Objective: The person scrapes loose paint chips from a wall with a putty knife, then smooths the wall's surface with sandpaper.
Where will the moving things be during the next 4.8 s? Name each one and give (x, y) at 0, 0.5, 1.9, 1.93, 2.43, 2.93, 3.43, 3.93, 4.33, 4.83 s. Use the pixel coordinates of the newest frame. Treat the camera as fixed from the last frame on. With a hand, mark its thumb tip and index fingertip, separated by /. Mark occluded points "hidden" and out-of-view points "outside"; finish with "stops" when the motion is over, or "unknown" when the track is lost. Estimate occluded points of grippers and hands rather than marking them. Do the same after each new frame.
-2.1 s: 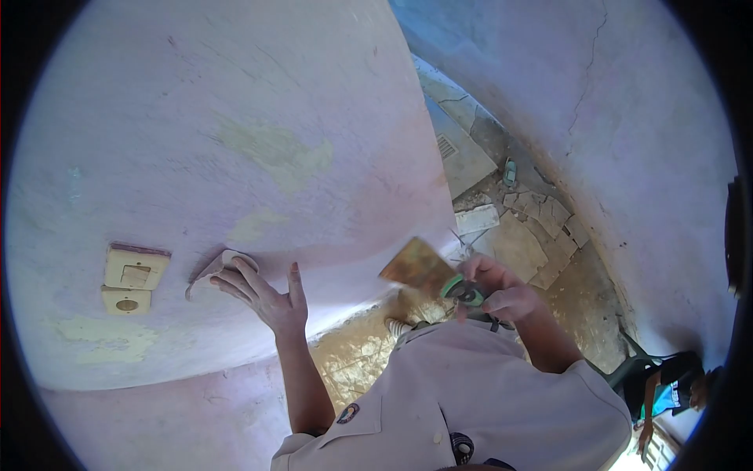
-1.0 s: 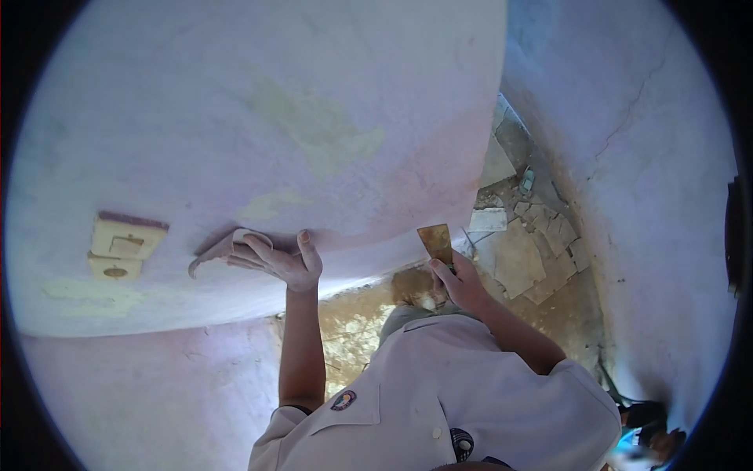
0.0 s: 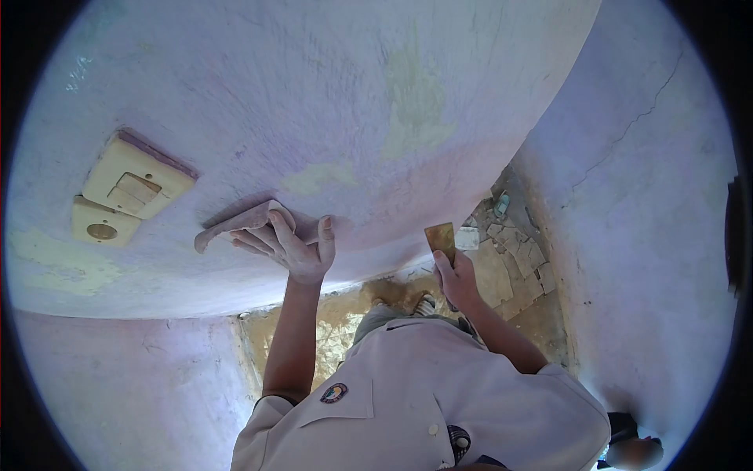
putty knife with green handle: (445, 257) (444, 237) (470, 295) (471, 296) (494, 320) (409, 323) (330, 319) (262, 347) (232, 381) (185, 426)
folded sandpaper sheet: (247, 222) (247, 221) (361, 177) (397, 172) (380, 247) (386, 273) (292, 325) (254, 365) (232, 397) (194, 439)
right hand: (438, 246)/(439, 259) (433, 238)/(436, 253) (466, 291)/(461, 307) (468, 292)/(464, 307) (492, 317)/(482, 330) (446, 320)/(447, 326) (314, 321)/(321, 310) (258, 353)/(259, 348) (229, 385)/(231, 382) (186, 431)/(187, 428)

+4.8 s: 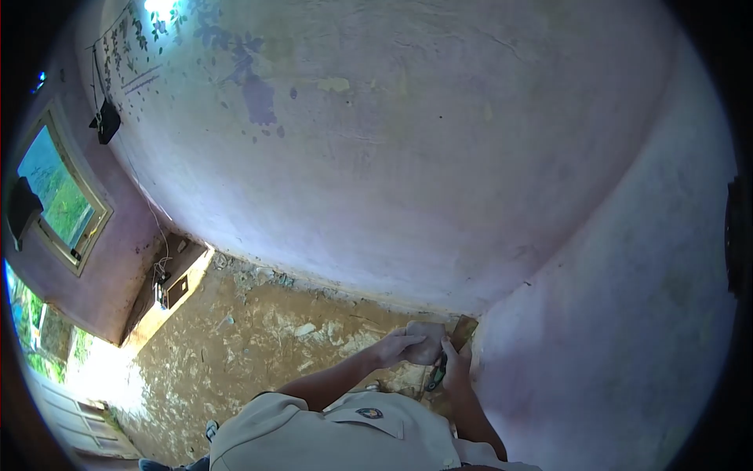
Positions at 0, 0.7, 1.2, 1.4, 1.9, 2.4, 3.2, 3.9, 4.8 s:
putty knife with green handle: (454, 345) (437, 251) (412, 204) (377, 187) (331, 134) (307, 130) (304, 138) (317, 134) (248, 72)
folded sandpaper sheet: (425, 341) (334, 224) (295, 139) (309, 142) (283, 113) (289, 108) (242, 70) (215, 66) (226, 112)
left hand: (422, 335)/(430, 335) (328, 219)/(327, 220) (312, 141)/(298, 140) (335, 146)/(310, 136) (305, 121)/(286, 105) (307, 119)/(293, 100) (269, 74)/(245, 62) (236, 65)/(216, 63) (243, 117)/(228, 107)
right hand: (445, 339)/(446, 341) (434, 270)/(426, 268) (425, 224)/(409, 215) (390, 202)/(381, 191) (335, 119)/(343, 112) (309, 121)/(315, 119) (307, 131)/(312, 131) (318, 129)/(323, 129) (249, 65)/(255, 68)

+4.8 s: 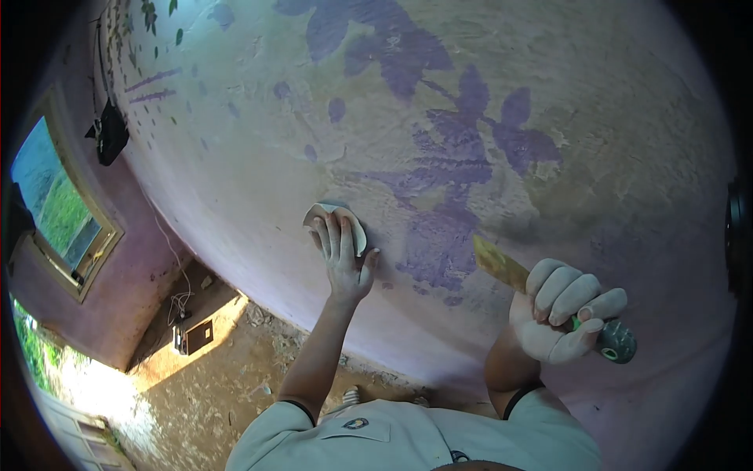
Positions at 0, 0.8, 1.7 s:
putty knife with green handle: (547, 294) (532, 236) (523, 216)
right hand: (598, 327)/(586, 313) (622, 279)/(585, 297) (619, 236)/(579, 258)

